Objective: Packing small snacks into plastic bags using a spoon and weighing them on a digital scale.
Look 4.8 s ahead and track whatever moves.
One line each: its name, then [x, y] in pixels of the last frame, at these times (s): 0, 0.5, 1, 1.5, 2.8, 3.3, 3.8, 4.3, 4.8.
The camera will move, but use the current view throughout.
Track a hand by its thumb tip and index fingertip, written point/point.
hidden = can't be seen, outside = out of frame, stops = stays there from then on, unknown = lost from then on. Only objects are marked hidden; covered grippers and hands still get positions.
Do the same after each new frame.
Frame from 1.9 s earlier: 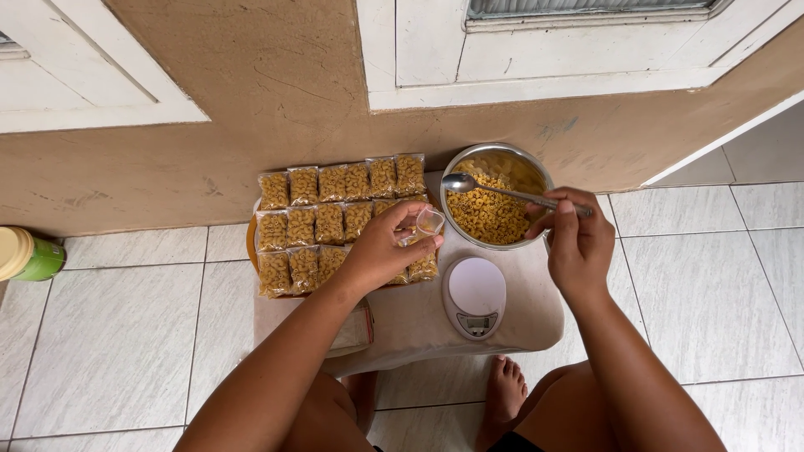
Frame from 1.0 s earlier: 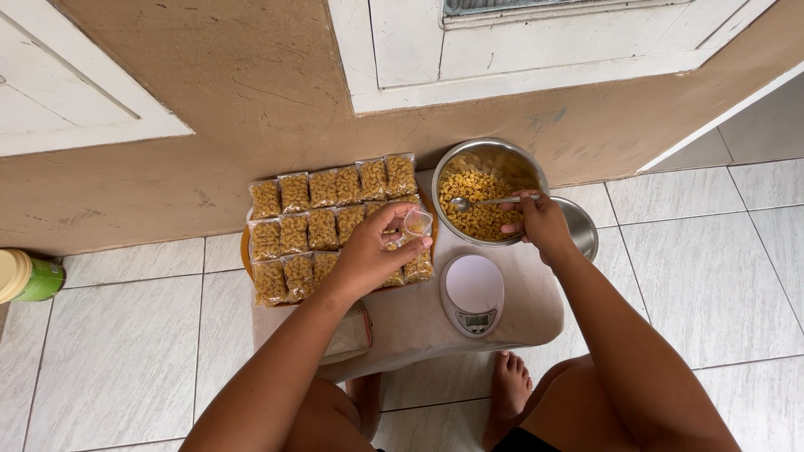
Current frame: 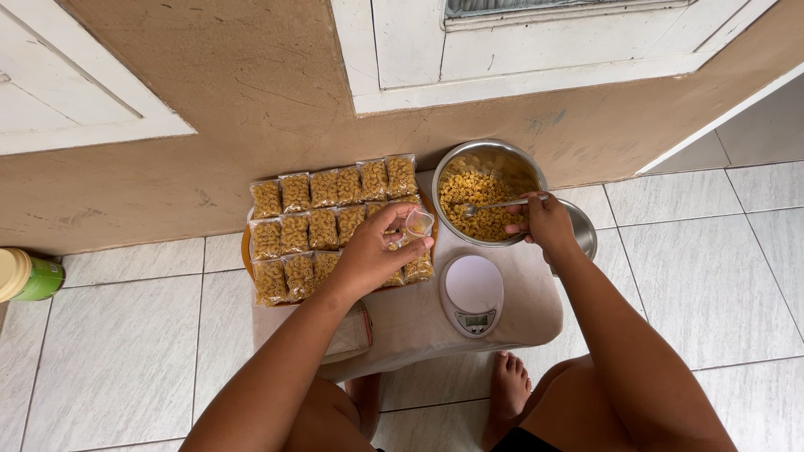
long metal spoon: [505, 203] [508, 202] [511, 204] [509, 182] [505, 192] [498, 199] [498, 199] [504, 183] [499, 200]
right hand: [535, 195]/[522, 199] [541, 194]/[527, 197] [541, 194]/[529, 198] [555, 177]/[535, 176] [536, 186]/[521, 188] [529, 196]/[515, 197] [529, 195]/[514, 196] [546, 180]/[528, 178] [554, 205]/[532, 202]

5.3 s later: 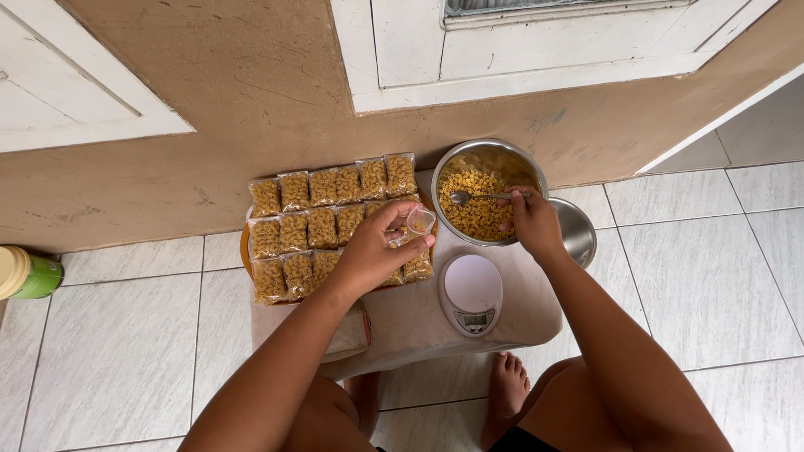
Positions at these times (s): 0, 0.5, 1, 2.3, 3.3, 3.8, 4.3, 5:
long metal spoon: [491, 197] [491, 199] [497, 199] [507, 184] [498, 199] [499, 198] [502, 198] [502, 191]
right hand: [518, 194]/[505, 194] [523, 196]/[508, 196] [530, 192]/[516, 193] [555, 186]/[537, 182] [529, 194]/[516, 195] [530, 193]/[518, 194] [535, 193]/[521, 194] [537, 185]/[522, 187]

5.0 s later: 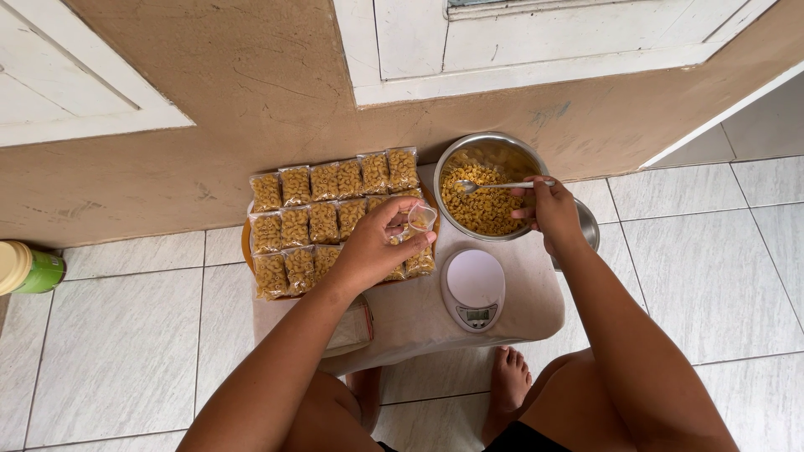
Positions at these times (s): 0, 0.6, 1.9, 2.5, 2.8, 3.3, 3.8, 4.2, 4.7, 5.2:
long metal spoon: [505, 186] [494, 199] [503, 196] [504, 193] [506, 184] [503, 189] [506, 180] [495, 194] [502, 194] [504, 193]
right hand: [541, 180]/[526, 181] [549, 198]/[526, 197] [533, 189]/[520, 192] [539, 187]/[526, 188] [544, 178]/[530, 179] [560, 183]/[538, 184] [545, 178]/[529, 177] [523, 188]/[510, 191] [534, 188]/[520, 191] [542, 184]/[527, 187]

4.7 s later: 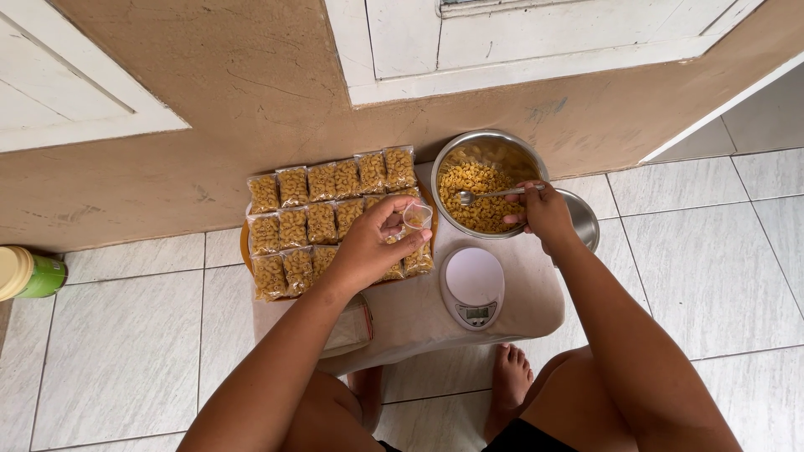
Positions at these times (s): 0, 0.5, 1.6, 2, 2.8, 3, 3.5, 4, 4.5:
right hand: [532, 185]/[518, 188] [540, 181]/[525, 184] [545, 172]/[529, 174] [562, 171]/[539, 173] [537, 176]/[523, 178] [519, 186]/[508, 188] [528, 187]/[515, 189] [536, 180]/[522, 182] [554, 185]/[530, 183]

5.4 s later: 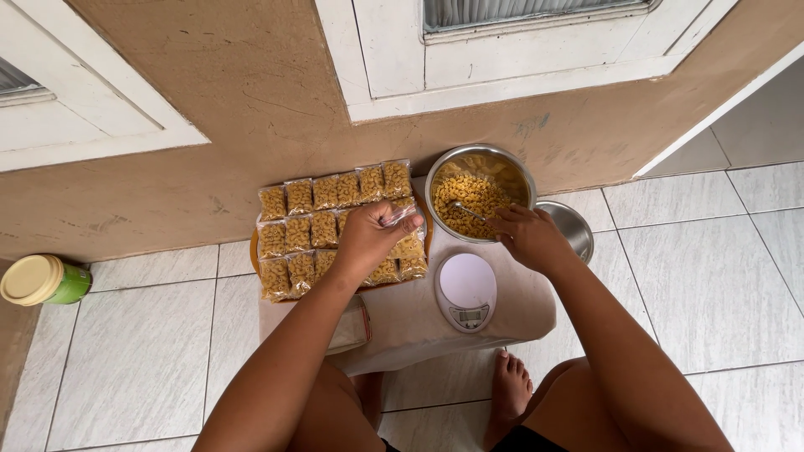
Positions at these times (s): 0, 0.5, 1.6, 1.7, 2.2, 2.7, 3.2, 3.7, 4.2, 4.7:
small clear zip bag: [402, 218] [459, 237] [477, 253] [476, 247] [478, 242] [474, 257] [468, 264] [470, 281] stops
left hand: [413, 219]/[391, 235] [481, 262]/[455, 222] [480, 275]/[480, 245] [481, 270]/[482, 250] [481, 273]/[478, 247] [478, 272]/[477, 244] [469, 271]/[470, 253] [431, 296]/[430, 272] stops
right hand: [499, 234]/[489, 223] [457, 261]/[453, 251] [481, 252]/[480, 234] [478, 264]/[479, 233] [478, 264]/[483, 223] [479, 262]/[479, 229] [478, 251]/[475, 245] [475, 269]/[473, 266] [483, 259]/[476, 245] [490, 256]/[484, 243]

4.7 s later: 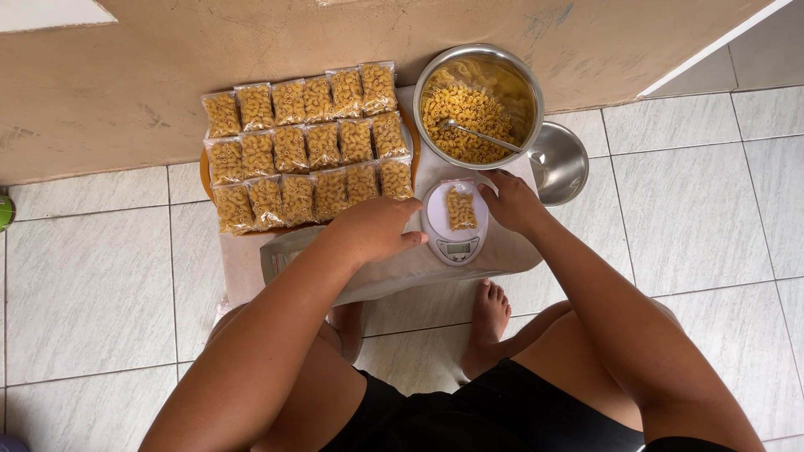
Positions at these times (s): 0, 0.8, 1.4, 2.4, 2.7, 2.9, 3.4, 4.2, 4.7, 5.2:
small clear zip bag: [461, 207] [459, 211] [448, 212] [472, 218] [476, 222] [476, 225] [478, 220] [474, 209] [471, 212] [466, 216]
left hand: [422, 233]/[419, 205] [419, 232]/[415, 207] [440, 200]/[441, 193] [454, 199]/[470, 187] [461, 199]/[473, 198] [465, 201]/[475, 196] [463, 204]/[474, 193] [466, 192]/[468, 193] [463, 197]/[467, 190] [453, 190]/[459, 162]
right hand: [483, 184]/[476, 169] [474, 191]/[470, 182] [475, 187]/[469, 183] [480, 195]/[476, 191] [483, 197]/[479, 193] [478, 201]/[474, 197] [478, 196]/[475, 192] [480, 195]/[486, 158] [495, 186]/[496, 160] [483, 190]/[481, 175]

